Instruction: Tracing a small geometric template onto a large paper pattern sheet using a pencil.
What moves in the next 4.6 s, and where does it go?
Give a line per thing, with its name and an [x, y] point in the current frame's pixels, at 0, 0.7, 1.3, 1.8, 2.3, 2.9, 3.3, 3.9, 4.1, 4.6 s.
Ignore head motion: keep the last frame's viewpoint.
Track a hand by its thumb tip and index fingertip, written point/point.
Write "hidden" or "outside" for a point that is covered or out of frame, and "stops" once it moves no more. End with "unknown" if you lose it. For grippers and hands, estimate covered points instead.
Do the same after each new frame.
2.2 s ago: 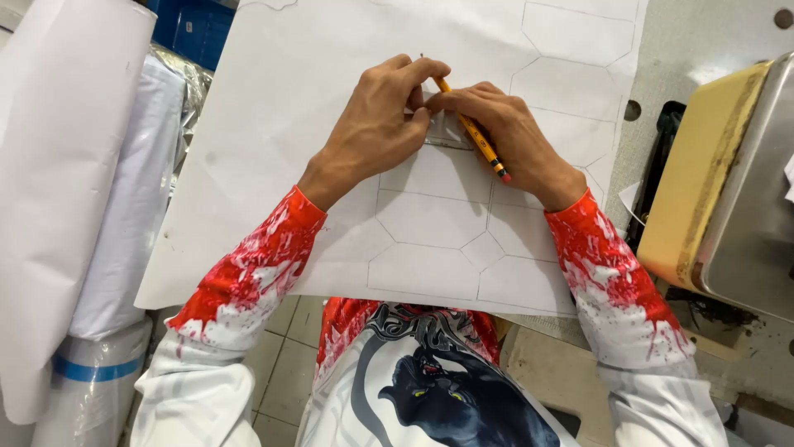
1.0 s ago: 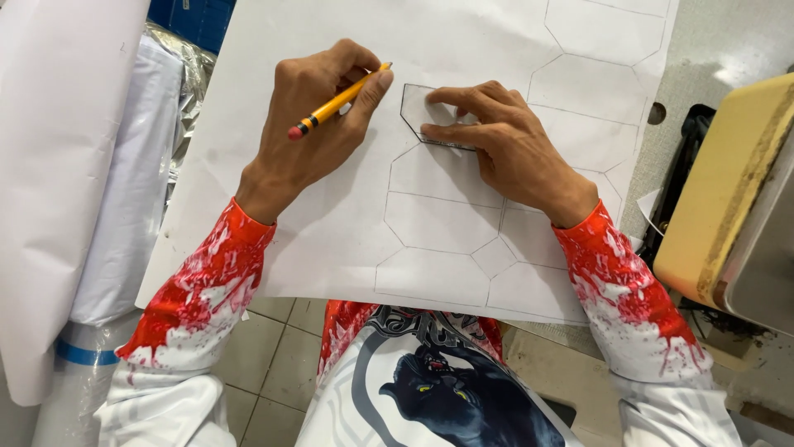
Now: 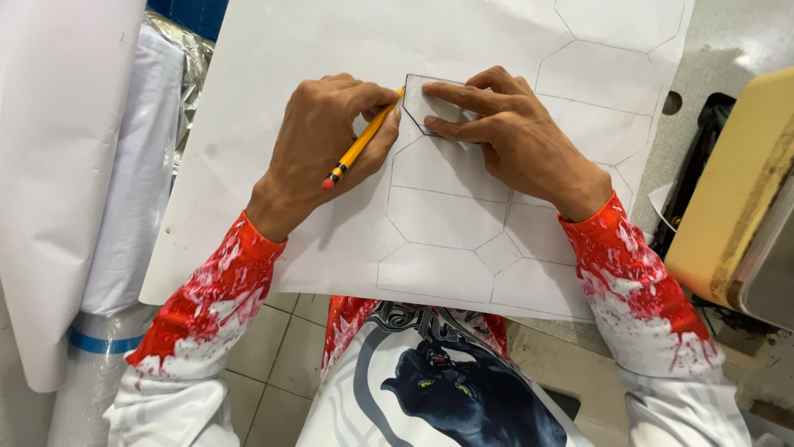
yellow pencil with red eraser: [365, 138] [368, 138] [375, 126] [336, 123] [354, 122] [340, 93] [358, 95] [358, 78] [342, 63] [338, 51]
left hand: [398, 109]/[399, 111] [398, 111]/[398, 116] [406, 96]/[401, 103] [396, 120]/[397, 129] [412, 127]/[412, 132] [403, 104]/[400, 110] [410, 117]/[411, 127] [415, 106]/[407, 111] [398, 92]/[394, 96] [388, 84]/[388, 91]

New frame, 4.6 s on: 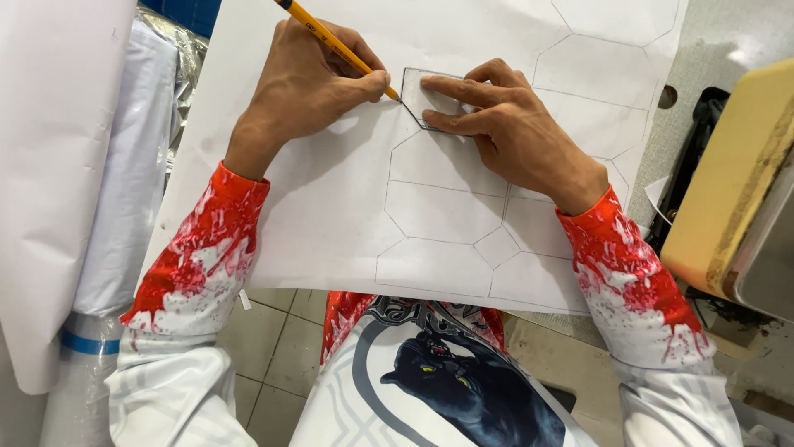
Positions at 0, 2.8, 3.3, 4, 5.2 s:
yellow pencil with red eraser: [333, 42] [389, 19] [387, 21] stops
clear plastic half-octagon template: [454, 104] [461, 72] [466, 78] stops
left hand: [384, 77]/[384, 83] [442, 60]/outside [434, 74]/outside [430, 70]/[406, 0] [432, 73]/outside
right hand: [460, 121]/[426, 121] [510, 75]/[516, 52] [508, 88]/[517, 50] stops

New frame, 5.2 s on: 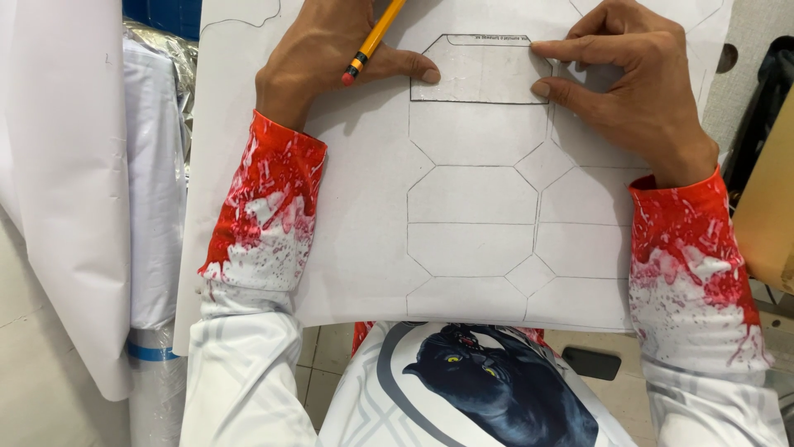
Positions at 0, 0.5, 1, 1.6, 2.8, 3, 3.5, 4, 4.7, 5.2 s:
yellow pencil with red eraser: [378, 31] [380, 31] [379, 29] [389, 42] [475, 96] [474, 117] [509, 149] [499, 89] [478, 97] [697, 7]
left hand: [437, 77]/outside [438, 76]/outside [435, 79]/outside [449, 75]/outside [499, 85]/[544, 82] [476, 87]/[553, 63] [463, 79]/[521, 58] [477, 83]/[512, 91] [556, 173]/[540, 89] [558, 182]/[530, 98]
right hand: [530, 80]/[538, 42] [531, 83]/[530, 56] [532, 80]/[525, 59] [539, 79]/[508, 79] [571, 58]/[573, 57] [547, 66]/[543, 56] [554, 85]/[552, 85] [546, 83]/[563, 87] [548, 81]/[558, 83] [656, 19]/[638, 38]

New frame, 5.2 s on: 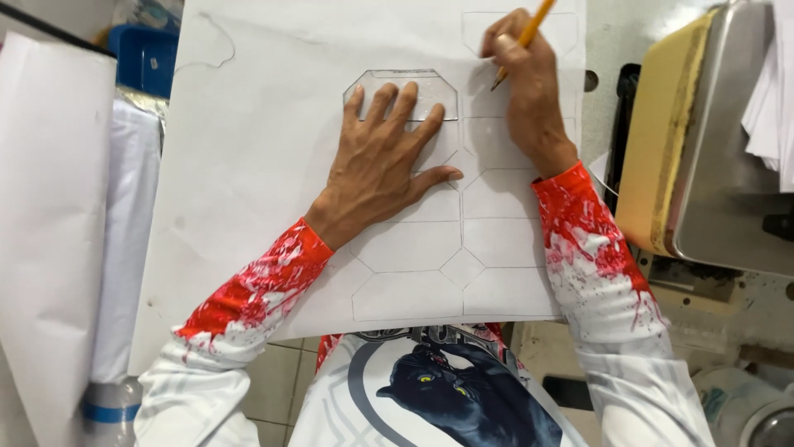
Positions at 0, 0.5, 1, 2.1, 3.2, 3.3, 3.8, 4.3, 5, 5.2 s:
yellow pencil with red eraser: [527, 34] [522, 89] [511, 87] [537, 92] [543, 94] [544, 95] [546, 92] [550, 80] [549, 73] [552, 72]
left hand: [463, 173]/[433, 109] [466, 179]/[440, 111] [467, 178]/[450, 109] stops
right hand: [502, 42]/[496, 57] [465, 61]/[452, 53] [453, 75]/[457, 72] [476, 87]/[483, 91] [481, 89]/[491, 92] [481, 91]/[489, 95] [478, 104]/[484, 106] [480, 88]/[488, 93] stops

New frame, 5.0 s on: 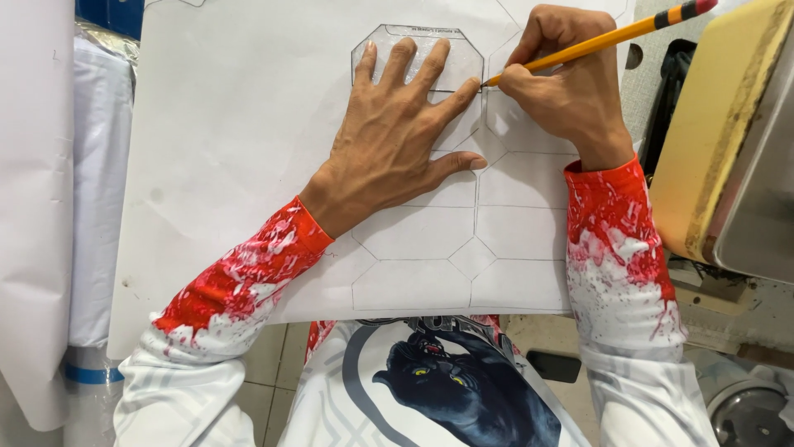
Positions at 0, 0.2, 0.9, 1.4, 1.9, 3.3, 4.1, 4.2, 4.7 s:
yellow pencil with red eraser: [598, 43] [600, 43] [599, 46] [597, 44] [608, 30] outside outside outside outside
right hand: [510, 68]/[517, 73] [511, 62]/[520, 67] [511, 68]/[518, 75] [511, 68]/[518, 76] [517, 42]/[520, 46] [395, 1]/[399, 6] [472, 7]/[476, 8] [475, 9]/[479, 9] outside

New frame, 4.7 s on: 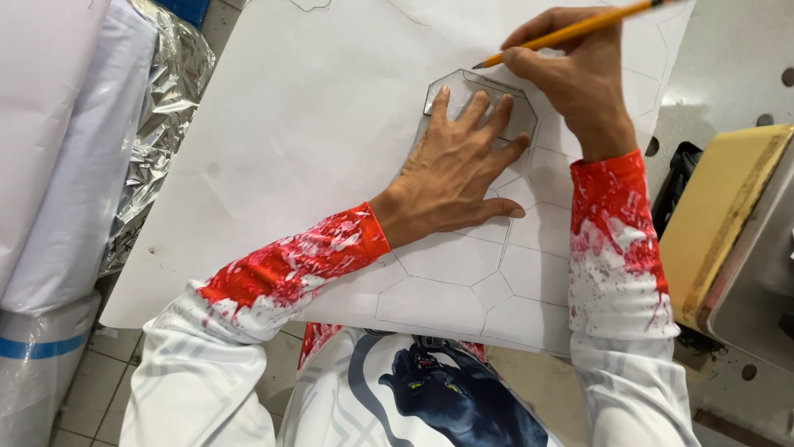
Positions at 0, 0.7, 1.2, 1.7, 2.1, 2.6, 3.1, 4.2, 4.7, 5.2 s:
yellow pencil with red eraser: [573, 31] [489, 31] [509, 21] [554, 17] [539, 102] [542, 109] [541, 108] hidden [374, 99] [392, 116]
left hand: [524, 215]/[526, 136] [522, 212]/[518, 139] [523, 213]/[522, 134] [521, 217]/[525, 136] [531, 217]/[510, 144] [526, 215]/[504, 151] [533, 208]/[516, 136] unknown
right hand: [503, 48]/[505, 43] [452, 47]/[455, 53] [478, 30]/[479, 32] [490, 28]/[490, 23] [512, 87]/[497, 85] [521, 92]/[505, 93] [515, 100]/[512, 91] [512, 113]/[482, 92] [495, 115]/[444, 116] [498, 113]/[445, 117]

